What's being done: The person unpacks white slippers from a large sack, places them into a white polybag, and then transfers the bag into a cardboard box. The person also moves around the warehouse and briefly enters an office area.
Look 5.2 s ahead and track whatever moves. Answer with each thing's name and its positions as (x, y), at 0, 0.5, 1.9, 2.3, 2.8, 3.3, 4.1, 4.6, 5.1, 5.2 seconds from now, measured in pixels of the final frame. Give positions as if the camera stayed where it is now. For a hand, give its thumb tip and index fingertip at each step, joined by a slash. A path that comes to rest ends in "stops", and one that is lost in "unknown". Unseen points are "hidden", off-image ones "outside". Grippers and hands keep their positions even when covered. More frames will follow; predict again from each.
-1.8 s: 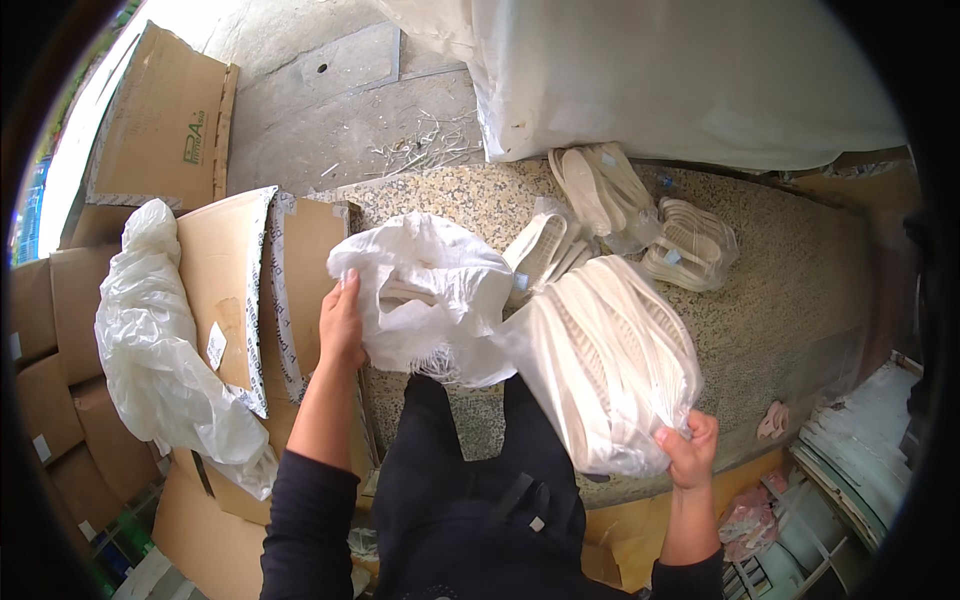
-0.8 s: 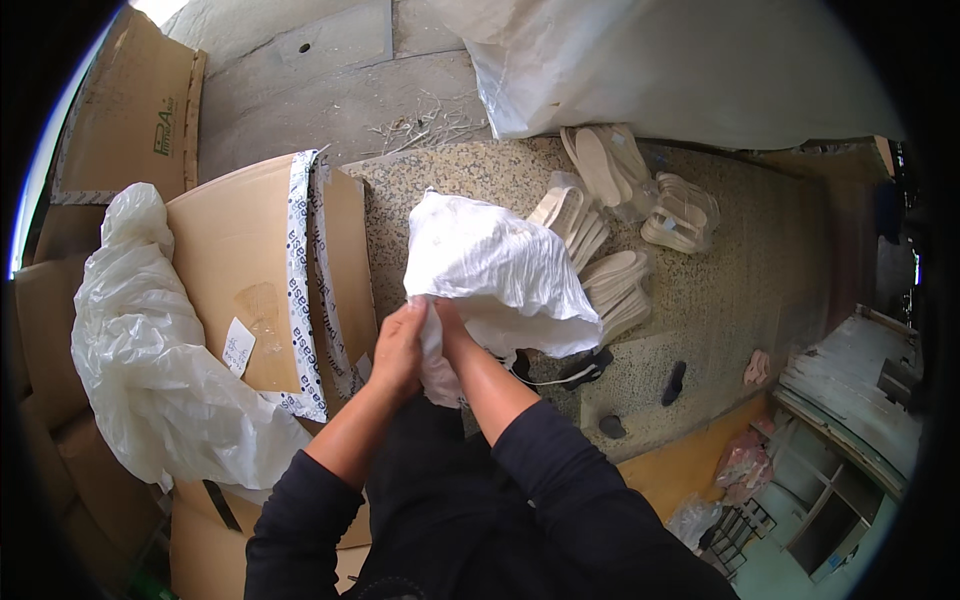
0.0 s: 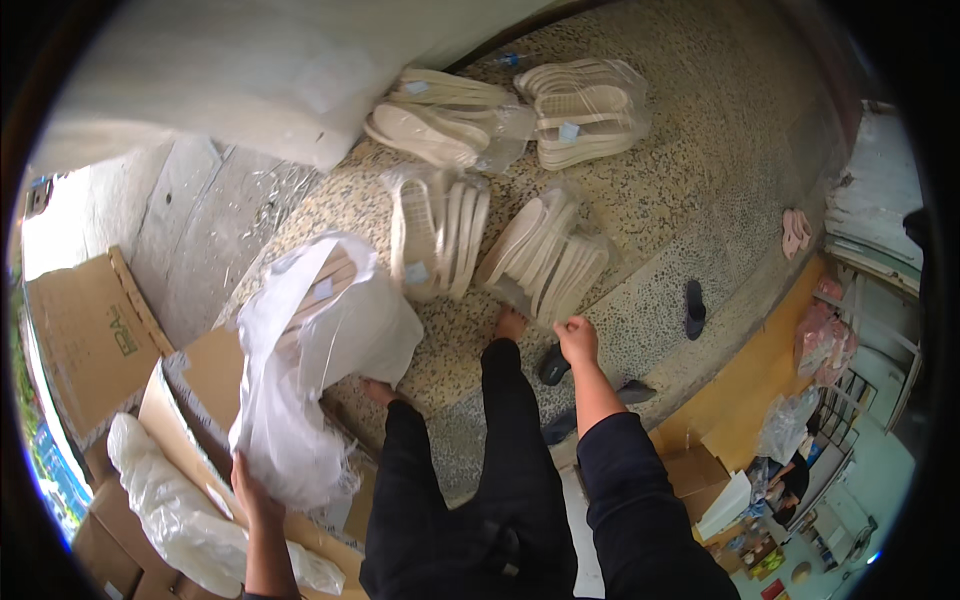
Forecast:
white woven sack: (315, 352) (320, 351) (300, 388) (244, 429) (253, 410) (219, 411) (221, 440) (233, 401) (268, 397) (262, 411)
clear bag of cream soles: (546, 258) (537, 257) (481, 450) (222, 514) (234, 466) (275, 470) (202, 510) (252, 499) (246, 496) (253, 502)
left hand: (232, 448)/(249, 435) (331, 513)/(330, 511) (232, 437)/(255, 417) (270, 492)/(294, 481) (315, 492)/(319, 474) (230, 453)/(246, 440) (202, 447)/(210, 426) (235, 474)/(239, 457) (225, 480)/(227, 467) (222, 490)/(221, 474)
right hand: (554, 319)/(574, 313) (557, 224)/(579, 211) (514, 497)/(520, 483) (254, 558)/(257, 527) (210, 460)/(221, 429) (296, 483)/(305, 448) (237, 577)/(230, 518) (262, 531)/(261, 509) (273, 560)/(274, 550) (279, 554)/(279, 543)

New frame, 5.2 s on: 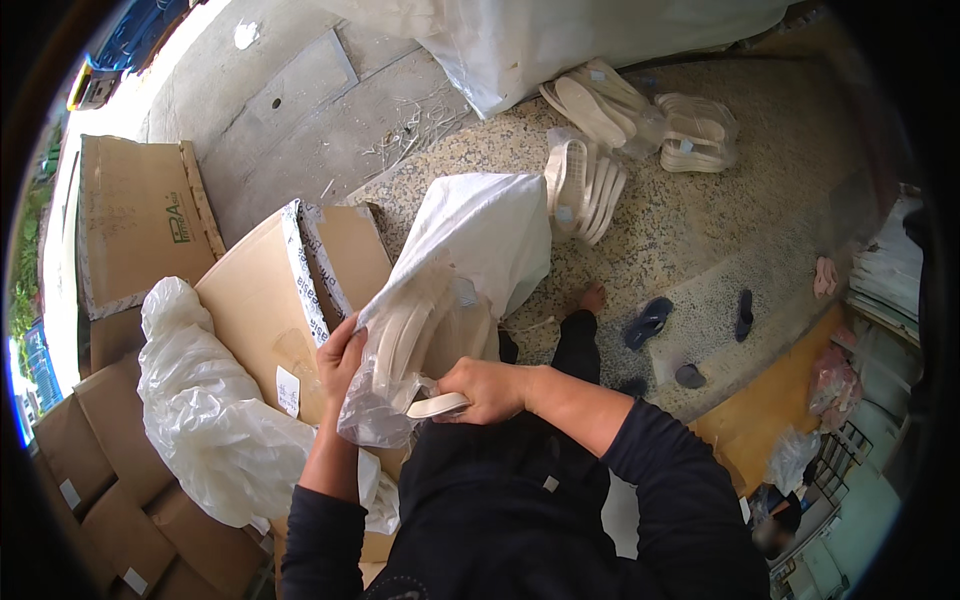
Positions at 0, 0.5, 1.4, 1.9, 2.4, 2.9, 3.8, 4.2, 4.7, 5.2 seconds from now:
white woven sack: (480, 247) (489, 296) (434, 297) (507, 279) (469, 316) (499, 293) (519, 264) (466, 243) (504, 301) (488, 316)
clear bag of cream soles: (417, 352) (486, 300) hidden hidden hidden hidden hidden hidden hidden hidden
clear bag of cream soles: (585, 187) (585, 187) (585, 187) (585, 187) (578, 189) (613, 199) (778, 222) (572, 352) (560, 325) hidden
left hand: (363, 340)/(367, 322) (412, 420)/(414, 404) (265, 372)/(276, 359) (381, 394)/(390, 389) (435, 459)/(429, 461) (433, 436)/(435, 442) (454, 326)/(468, 328) (432, 319)/(449, 307) (515, 429)/(517, 418) (392, 450)/(404, 451)
right hand: (443, 419)/(441, 408) (428, 281)/(437, 276) (643, 308)/(617, 328) (617, 293)/(621, 309) (575, 221)/(613, 213) (644, 227)/(640, 221) (848, 337)/(821, 271) (677, 379)/(640, 335) (563, 302)/(568, 303) (565, 281)/(586, 276)

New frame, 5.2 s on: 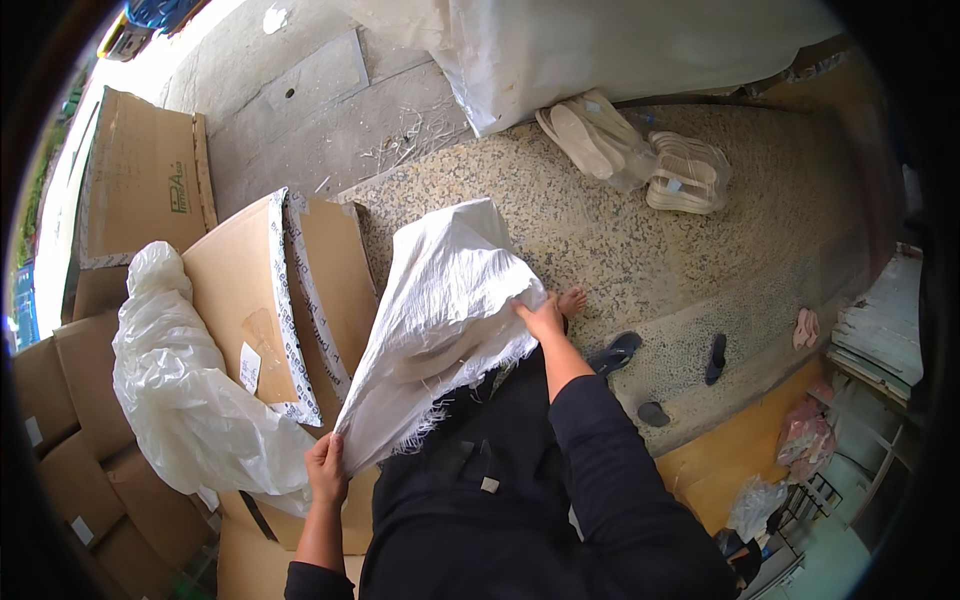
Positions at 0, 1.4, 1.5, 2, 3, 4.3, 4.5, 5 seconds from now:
white woven sack: (442, 322) (626, 127) (636, 129) (527, 209) (591, 182) (586, 120) (611, 117) (611, 148)
clear bag of cream soles: (687, 172) (687, 172) (687, 172) (687, 172) (694, 177) (699, 169) (677, 176) (631, 217)
left hand: (333, 436)/(345, 439) (570, 89)/(554, 101) (562, 102)/(547, 105) (455, 156)/(427, 163) (552, 175)/(537, 175) (550, 102)/(565, 115) (591, 102)/(595, 126) (543, 179)/(547, 198)
right hand: (526, 300)/(549, 297) (654, 181)/(661, 207) (664, 176)/(669, 200) (701, 184)/(709, 185) (719, 185)/(717, 189) (762, 247)/(756, 236) (727, 240)/(727, 215) (607, 218)/(604, 219)

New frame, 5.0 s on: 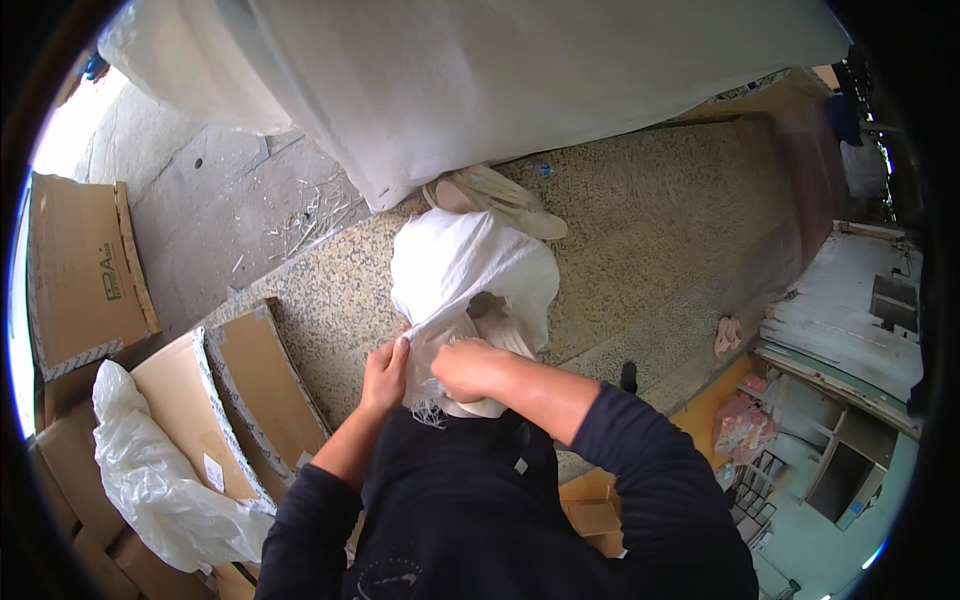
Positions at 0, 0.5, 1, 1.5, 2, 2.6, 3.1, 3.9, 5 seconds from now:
white woven sack: (468, 285) (459, 290) (441, 298) (414, 311) (421, 352) (422, 358) (440, 329) (398, 300) (398, 300)
clear bag of cream soles: (487, 352) (476, 304) (451, 331) hidden hidden hidden hidden hidden hidden
clear bag of cream soles: (480, 193) (480, 193) (480, 193) (480, 193) (480, 193) (505, 203) (551, 194) (544, 304) (470, 324)
single cream shoe sole: (537, 223) (537, 223) (537, 223) (537, 223) (537, 223) (537, 223) (537, 223) (537, 223) (585, 280)
left hand: (399, 343)/(409, 349) (370, 346)/(366, 334) (319, 347)/(317, 350) (320, 357)/(318, 362) (335, 394)/(334, 395) (347, 393)/(338, 391) (379, 364)/(368, 365) (491, 306)/(495, 304) (363, 349)/(383, 359)
right hand: (457, 372)/(458, 366) (535, 296)/(536, 301) (534, 331)/(537, 333) (531, 333)/(539, 342) (529, 228)/(544, 203) (546, 239)/(543, 243) (585, 245)/(599, 251) (505, 438)/(513, 429) (610, 306)/(609, 306)

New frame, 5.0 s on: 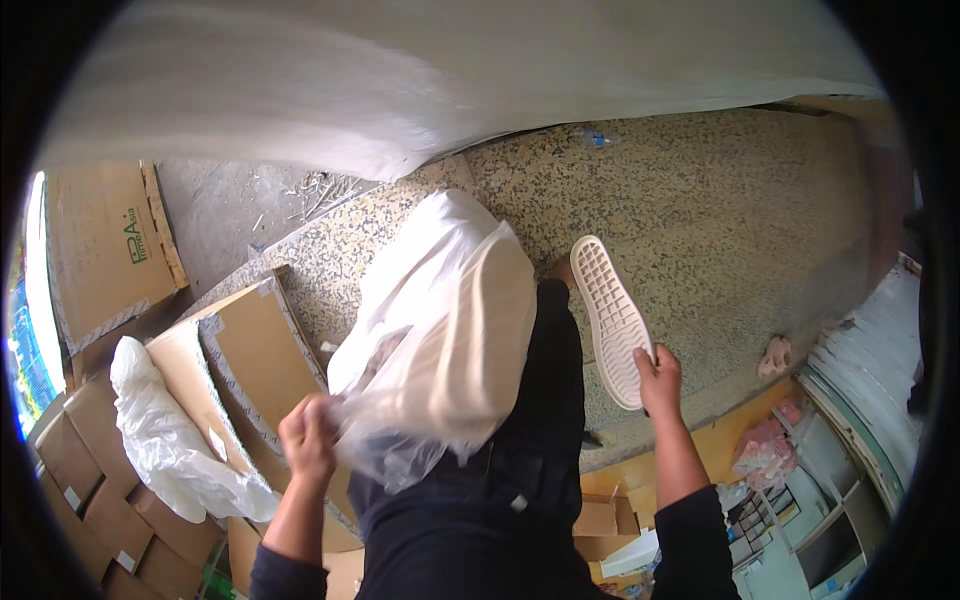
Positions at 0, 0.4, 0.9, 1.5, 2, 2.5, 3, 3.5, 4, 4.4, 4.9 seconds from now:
white woven sack: (413, 285) (413, 285) (413, 285) (413, 285) (413, 285) (413, 285) (429, 274) (446, 267) (424, 268) (435, 268) (446, 287)
clear bag of cream soles: (458, 352) (493, 363) (478, 386) (463, 383) (446, 361) (448, 331) (417, 394) (332, 435) (363, 428) (384, 379) (362, 363)
single cream shoe sole: (612, 319) (537, 520) (518, 493) (477, 381) (404, 371) (417, 326) (411, 380) hidden hidden hidden hidden
left hand: (312, 399)/(338, 405) (440, 377)/(464, 378) (478, 447)/(484, 428) (441, 442)/(447, 418) (370, 425)/(377, 409) (419, 426)/(415, 397) (327, 313)/(330, 313) (308, 240)/(317, 231) (331, 378)/(328, 365) (359, 387)/(367, 360) (322, 374)/(343, 368)
right hand: (639, 353)/(639, 350) (615, 538)/(611, 521) (559, 516)/(561, 492) (475, 444)/(517, 392) (536, 331)/(584, 318) (488, 332)/(521, 268) (505, 429)/(520, 350) (448, 504)/(422, 418) (429, 461)/(446, 389) (363, 435)/(382, 374) (359, 426)/(361, 412)

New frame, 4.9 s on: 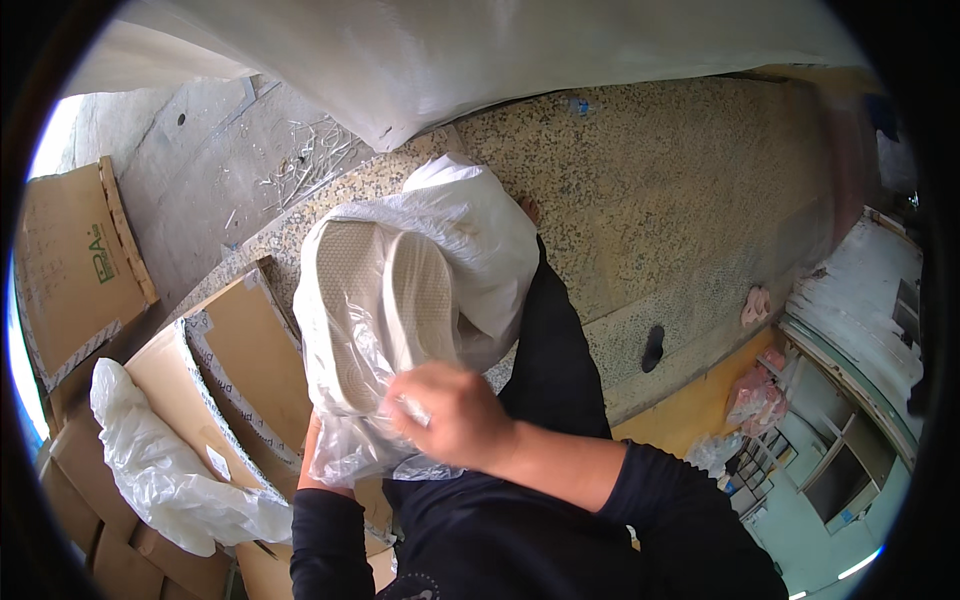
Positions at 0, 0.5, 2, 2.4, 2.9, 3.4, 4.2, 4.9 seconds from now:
white woven sack: (450, 255) (454, 236) (499, 205) (442, 265) (447, 229) (496, 233) (469, 235) (452, 226)
clear bag of cream soles: (382, 337) (399, 337) (494, 293) (465, 354) (492, 297) (413, 244) (459, 253) (458, 241)
left hand: (343, 353)/(361, 346) (348, 390)/(351, 361) (332, 260)/(333, 250) (311, 384)/(312, 372) (493, 361)/(438, 313) (358, 220)/(328, 221) (462, 296)/(394, 298) (385, 312)/(352, 314)
right hand: (417, 394)/(417, 377) (555, 254)/(568, 244) (593, 204)/(580, 204) (544, 272)/(555, 245) (570, 222)/(564, 215) (562, 278)/(562, 270) (594, 231)/(586, 238) (564, 228)/(566, 223)

